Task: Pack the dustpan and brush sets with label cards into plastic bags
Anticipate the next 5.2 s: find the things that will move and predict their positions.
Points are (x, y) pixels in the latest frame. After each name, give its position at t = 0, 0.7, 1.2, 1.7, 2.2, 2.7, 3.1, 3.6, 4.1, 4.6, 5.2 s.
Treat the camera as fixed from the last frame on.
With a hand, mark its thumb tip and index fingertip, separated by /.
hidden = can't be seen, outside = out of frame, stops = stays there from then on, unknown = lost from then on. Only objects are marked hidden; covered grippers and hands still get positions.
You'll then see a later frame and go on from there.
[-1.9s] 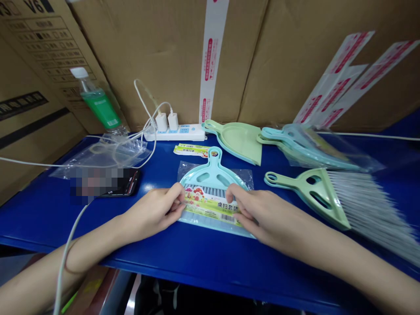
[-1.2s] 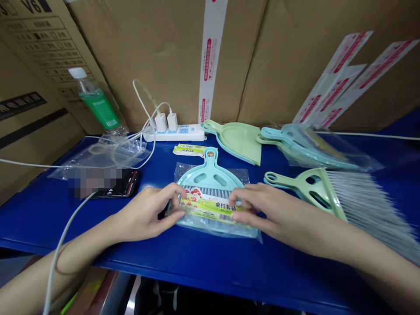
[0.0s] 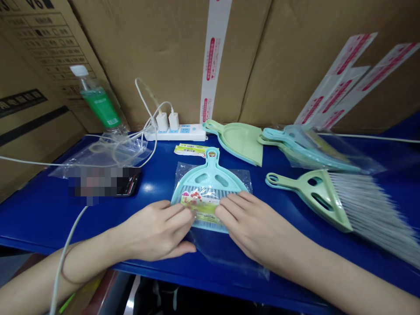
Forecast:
left hand: (200, 246)/(183, 227) (191, 233)/(183, 235) (190, 219)/(182, 228) (190, 208)/(189, 214) (189, 206)/(189, 212) (177, 200)/(198, 203) (187, 206)/(208, 204) (176, 199)/(194, 204) (162, 191)/(179, 203) (167, 194)/(174, 202) (182, 212)/(198, 206)
right hand: (227, 216)/(219, 222) (228, 225)/(227, 233) (221, 232)/(222, 243) (236, 218)/(224, 223) (242, 208)/(226, 207) (251, 209)/(232, 204) (237, 215)/(213, 212) (255, 217)/(230, 219) (264, 211)/(246, 219) (257, 204)/(252, 220) (226, 218)/(205, 211)

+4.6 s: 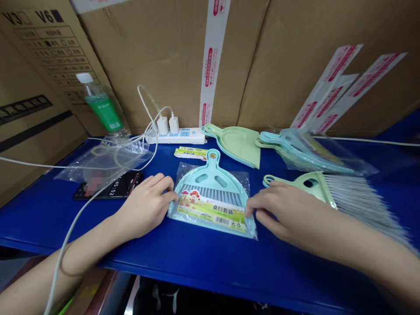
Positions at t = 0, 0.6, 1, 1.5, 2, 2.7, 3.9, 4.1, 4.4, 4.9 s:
left hand: (167, 194)/(174, 203) (182, 212)/(198, 207) (177, 208)/(197, 206) (169, 200)/(190, 205) (161, 196)/(180, 204) (176, 199)/(174, 205) (174, 197)/(176, 204) (174, 198)/(176, 204) (174, 198)/(175, 205) (179, 205)/(195, 203)
right hand: (254, 205)/(250, 220) (225, 218)/(204, 212) (227, 217)/(206, 212) (238, 212)/(217, 216) (250, 210)/(233, 220) (251, 203)/(253, 219) (249, 203)/(247, 208) (249, 204)/(246, 206) (251, 203)/(246, 205) (229, 213)/(212, 210)

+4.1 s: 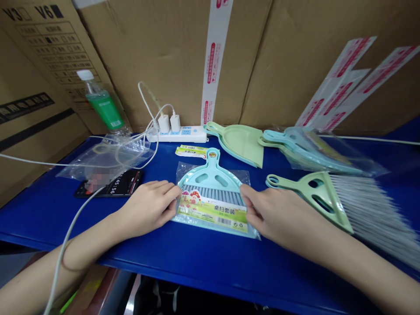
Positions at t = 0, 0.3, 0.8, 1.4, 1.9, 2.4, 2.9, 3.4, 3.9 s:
left hand: (174, 197)/(176, 203) (174, 197)/(175, 204) (179, 204)/(196, 202) (175, 201)/(193, 204) (175, 201)/(189, 206) (172, 198)/(177, 206) (171, 194)/(174, 202) (175, 200)/(176, 208) (178, 221)/(195, 222)
right hand: (251, 204)/(248, 206) (253, 203)/(248, 205) (231, 213)/(213, 210) (243, 216)/(221, 218) (254, 214)/(235, 223) (257, 209)/(248, 221) (246, 205)/(251, 219) (252, 207)/(257, 216) (252, 175)/(249, 172)

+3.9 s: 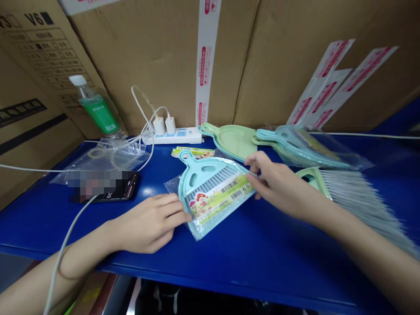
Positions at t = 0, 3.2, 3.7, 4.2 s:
bagged blue dustpan and brush set: (210, 188) hidden (300, 139) (298, 139)

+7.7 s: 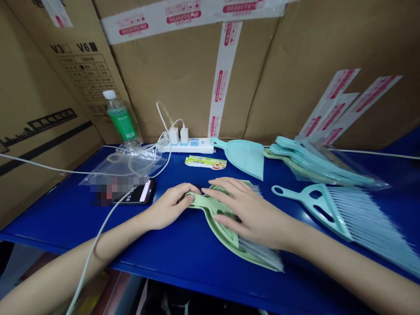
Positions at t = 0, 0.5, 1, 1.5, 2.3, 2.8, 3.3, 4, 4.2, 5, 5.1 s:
green dustpan: (239, 222) (245, 226) (244, 226) (243, 227) (239, 230) stops
green brush with grey bristles: (240, 225) (242, 228) (240, 228) (239, 228) (233, 228) stops
yellow-green label card: (205, 162) (205, 162) (205, 162) (205, 162) (205, 162) (205, 162) (208, 163) (246, 202) (255, 221) (255, 228) (255, 228)
left hand: (196, 195)/(200, 199) (203, 193)/(206, 204) (203, 196)/(209, 203) (203, 199)/(209, 203) (199, 198)/(204, 205) stops
right hand: (212, 215)/(200, 195) (222, 230)/(206, 195) (220, 227)/(203, 194) (220, 227)/(202, 197) (233, 204)/(216, 193) (226, 164)/(221, 171) (223, 164)/(224, 169) (252, 228)/(246, 238) (250, 228)/(238, 216) (249, 251)/(235, 196) (249, 251)/(235, 195)

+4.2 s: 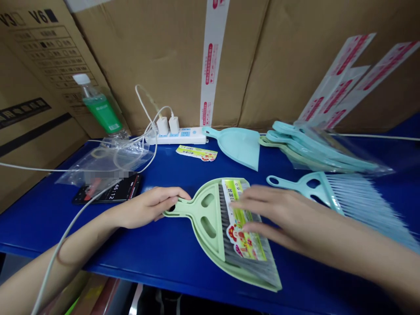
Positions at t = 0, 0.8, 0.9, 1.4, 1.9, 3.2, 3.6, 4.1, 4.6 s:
green dustpan: (229, 228) (228, 228) (228, 228) (229, 228) (229, 229) (230, 235) (230, 234) (244, 221) (265, 206)
green brush with grey bristles: (222, 222) (222, 223) (221, 222) (222, 223) (222, 223) (222, 229) (222, 228) (236, 214) (257, 197)
yellow-green label card: (243, 220) (244, 225) (244, 224) (243, 225) (246, 227) (246, 234) (249, 232) (267, 219) (295, 205)
clear plastic bag: (108, 163) (108, 163) (108, 163) (108, 163) (108, 163) (104, 164) (105, 164) (142, 166) (170, 199)
left hand: (182, 197)/(191, 203) (181, 198)/(190, 203) (182, 198)/(190, 204) (181, 198)/(190, 204) (180, 199)/(190, 204) (128, 173)/(137, 176) (127, 172)/(134, 176) (155, 191)/(160, 198) (169, 230)/(180, 233)
right hand: (239, 226)/(227, 212) (238, 250)/(226, 189) (238, 250)/(226, 188) (238, 264)/(223, 190) (237, 242)/(225, 184) (244, 180)/(230, 178) (235, 181)/(233, 190) (253, 168)/(253, 182) (272, 153)/(275, 168)

